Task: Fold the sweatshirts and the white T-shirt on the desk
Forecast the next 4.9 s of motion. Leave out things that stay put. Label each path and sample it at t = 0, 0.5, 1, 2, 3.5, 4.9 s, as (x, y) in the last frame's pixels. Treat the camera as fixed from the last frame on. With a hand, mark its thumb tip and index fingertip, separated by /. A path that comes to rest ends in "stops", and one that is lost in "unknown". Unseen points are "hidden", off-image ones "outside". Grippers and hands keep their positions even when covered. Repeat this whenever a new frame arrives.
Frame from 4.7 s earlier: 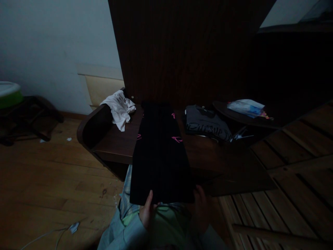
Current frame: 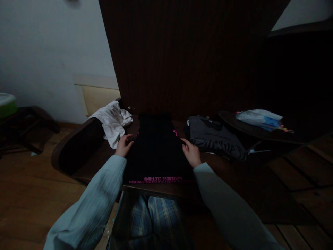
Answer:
left hand: (133, 142)/(133, 137) (131, 147)/(130, 143) (125, 177)/(123, 167) (127, 181)/(132, 178) (152, 167)/(157, 158) (166, 150)/(168, 144)
right hand: (183, 146)/(181, 140) (186, 149)/(185, 144) (196, 173)/(194, 167) (193, 179)/(189, 179) (178, 167)/(174, 157) (154, 120)/(156, 119)

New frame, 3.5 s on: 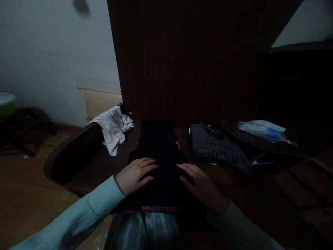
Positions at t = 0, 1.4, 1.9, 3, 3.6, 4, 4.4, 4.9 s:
black sweatshirt with pink lettering: (159, 168) (157, 165) (161, 159) (163, 149) (162, 150) (163, 150) stops
left hand: (152, 178)/(158, 168) (167, 159)/(169, 152) (168, 151)/(170, 145) unknown
right hand: (181, 179)/(176, 168) (155, 126)/(157, 126) (162, 111)/(162, 110) (166, 152)/(163, 150) (163, 160)/(161, 157) (173, 157)/(172, 155) (184, 162)/(185, 163) (189, 168)/(189, 166)

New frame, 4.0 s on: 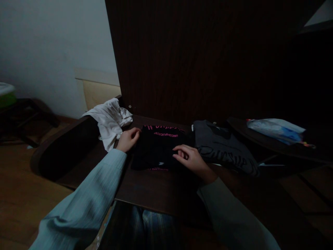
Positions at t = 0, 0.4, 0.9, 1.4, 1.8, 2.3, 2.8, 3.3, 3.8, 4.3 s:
black sweatshirt with pink lettering: (162, 147) (163, 147) (164, 147) (165, 148) (164, 150) (164, 151) (163, 151) (161, 151) (156, 153) (156, 153)
left hand: (139, 133)/(141, 133) (139, 142)/(140, 144) (139, 168)/(134, 165) (134, 165)/(133, 166) (132, 169)/(136, 169) (135, 161)/(137, 168) (142, 126)/(140, 128) (144, 129)/(142, 124) (136, 127)/(138, 125) (133, 127)/(135, 125)
right hand: (173, 156)/(172, 153) (185, 161)/(186, 163) (190, 168)/(190, 167) (197, 167)/(191, 165) (195, 173)/(186, 172) (196, 164)/(192, 171) (188, 136)/(186, 132) (178, 131)/(179, 129) (179, 130)/(178, 130) (177, 131)/(176, 130)

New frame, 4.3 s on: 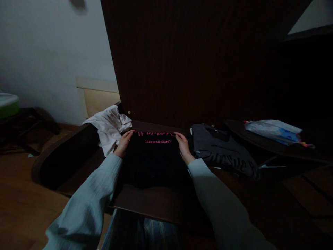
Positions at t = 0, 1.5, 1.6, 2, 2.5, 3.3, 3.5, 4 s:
right hand: (176, 135)/(175, 134) (179, 133)/(179, 138) (179, 133)/(180, 139) (176, 135)/(174, 139) (176, 135)/(176, 139) (177, 135)/(177, 137) stops

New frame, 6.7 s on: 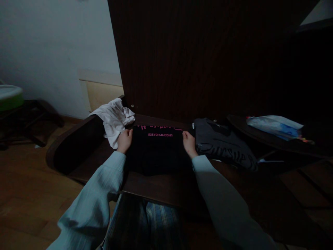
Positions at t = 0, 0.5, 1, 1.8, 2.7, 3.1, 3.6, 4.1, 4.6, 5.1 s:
black sweatshirt with pink lettering: (159, 149) (158, 149) (158, 150) (158, 149) (159, 149) (159, 150) (159, 150) (159, 149) (158, 151) (156, 172)
left hand: (132, 130)/(132, 136) (131, 139)/(129, 147) (129, 141)/(126, 148) (127, 148)/(127, 156) (125, 153)/(120, 162) (129, 158)/(125, 167) (132, 162)/(130, 165) (126, 160)/(122, 165) (132, 162)/(125, 151) (124, 187)/(113, 166)
right hand: (183, 134)/(180, 134) (186, 138)/(184, 139) (185, 141)/(184, 138) (188, 146)/(186, 147) (194, 150)/(193, 148) (193, 152)/(191, 152) (192, 153)/(189, 152) (190, 155)/(190, 152) (185, 158)/(188, 151) (210, 184)/(213, 177)

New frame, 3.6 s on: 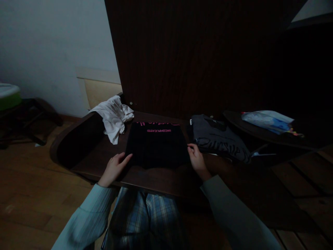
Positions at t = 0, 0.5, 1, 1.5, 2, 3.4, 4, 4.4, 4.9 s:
black sweatshirt with pink lettering: (158, 144) (157, 144) (157, 145) (155, 165) (154, 165) (153, 169) (155, 153) stops
left hand: (132, 156)/(129, 159) (126, 154)/(122, 159) (132, 156)/(124, 146) (124, 178)/(114, 160) (128, 147)/(125, 143) (123, 159)/(122, 151) (125, 170)/(125, 164) (129, 171)/(132, 167) (125, 167)/(126, 168)
right hand: (188, 147)/(186, 147) (187, 149)/(187, 146) (182, 152)/(185, 146) (205, 174)/(208, 169) (187, 160)/(182, 159) (189, 169)/(189, 163) (184, 154)/(188, 148) (180, 169)/(181, 161) (183, 165)/(188, 156)

